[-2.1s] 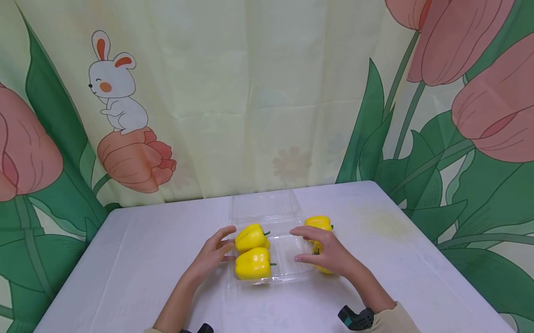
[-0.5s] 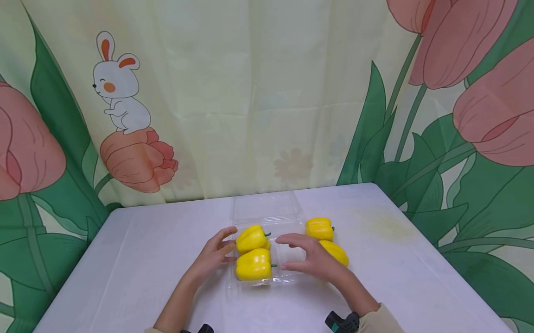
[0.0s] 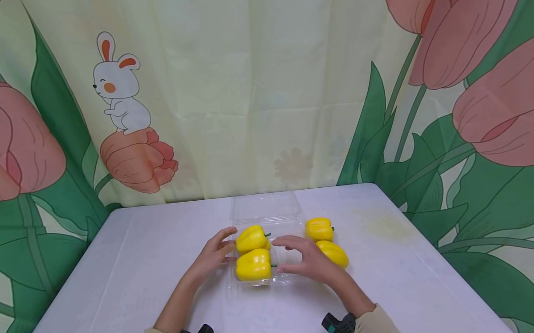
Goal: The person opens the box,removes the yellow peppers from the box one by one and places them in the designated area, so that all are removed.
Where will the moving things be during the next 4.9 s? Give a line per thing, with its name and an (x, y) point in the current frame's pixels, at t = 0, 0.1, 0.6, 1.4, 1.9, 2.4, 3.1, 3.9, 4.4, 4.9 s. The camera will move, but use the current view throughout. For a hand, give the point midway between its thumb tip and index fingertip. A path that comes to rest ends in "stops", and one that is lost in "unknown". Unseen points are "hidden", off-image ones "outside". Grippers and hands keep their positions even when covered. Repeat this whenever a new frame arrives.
right hand: (276, 258) (276, 258) (272, 260) (265, 262) (262, 263) (262, 263) (263, 262) (265, 260) (268, 256) (270, 254)

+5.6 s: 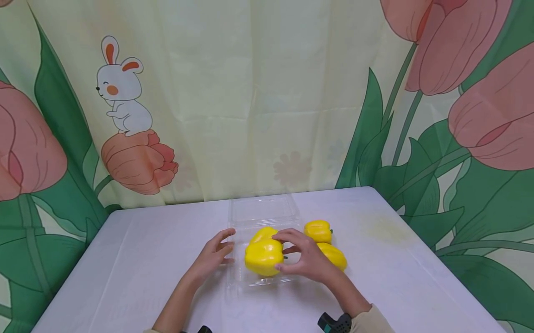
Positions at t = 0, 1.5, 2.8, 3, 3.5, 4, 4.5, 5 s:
yellow bell pepper: (264, 257) (275, 252) (286, 246) (288, 245) (292, 241) (295, 239) (298, 237) (301, 234)
right hand: (275, 253) (286, 249) (299, 243) (300, 242) (305, 239) (308, 237) (311, 234) (315, 232)

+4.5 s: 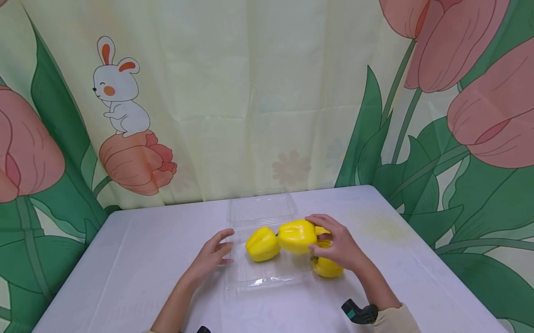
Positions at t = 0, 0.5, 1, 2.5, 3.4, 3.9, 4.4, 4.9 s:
yellow bell pepper: (297, 237) (300, 234) (304, 231) (314, 224) (322, 221) (325, 220) (328, 219) (330, 219)
right hand: (310, 234) (314, 231) (317, 229) (328, 222) (336, 219) (340, 218) (341, 218) (344, 216)

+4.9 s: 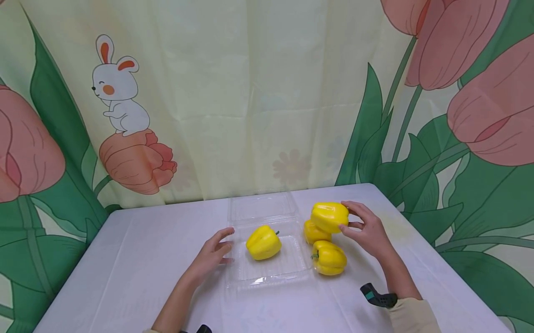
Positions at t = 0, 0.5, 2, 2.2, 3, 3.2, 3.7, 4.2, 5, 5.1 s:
yellow bell pepper: (330, 217) (333, 216) (343, 215) (343, 215) (344, 217) (344, 218) (344, 221) (343, 223) stops
right hand: (344, 215) (348, 214) (357, 213) (357, 213) (357, 215) (357, 215) (356, 219) stops

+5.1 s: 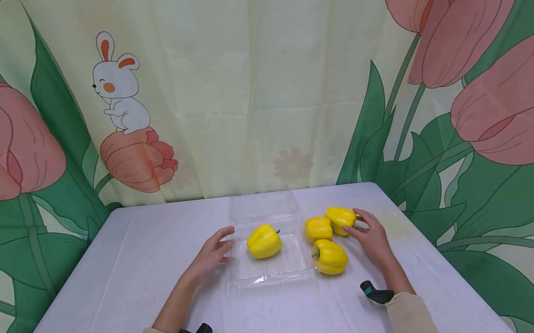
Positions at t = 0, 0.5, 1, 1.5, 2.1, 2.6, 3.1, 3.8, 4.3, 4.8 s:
right hand: (353, 218) (355, 217) (356, 214) (354, 211) (350, 210) (347, 210) (344, 211) (338, 211) (335, 213) (328, 216)

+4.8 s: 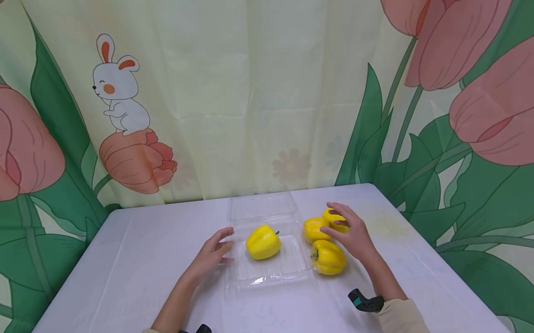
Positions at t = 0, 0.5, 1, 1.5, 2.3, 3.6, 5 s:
right hand: (327, 216) (318, 219) (309, 220) (303, 222) (294, 224) (275, 232) (268, 235)

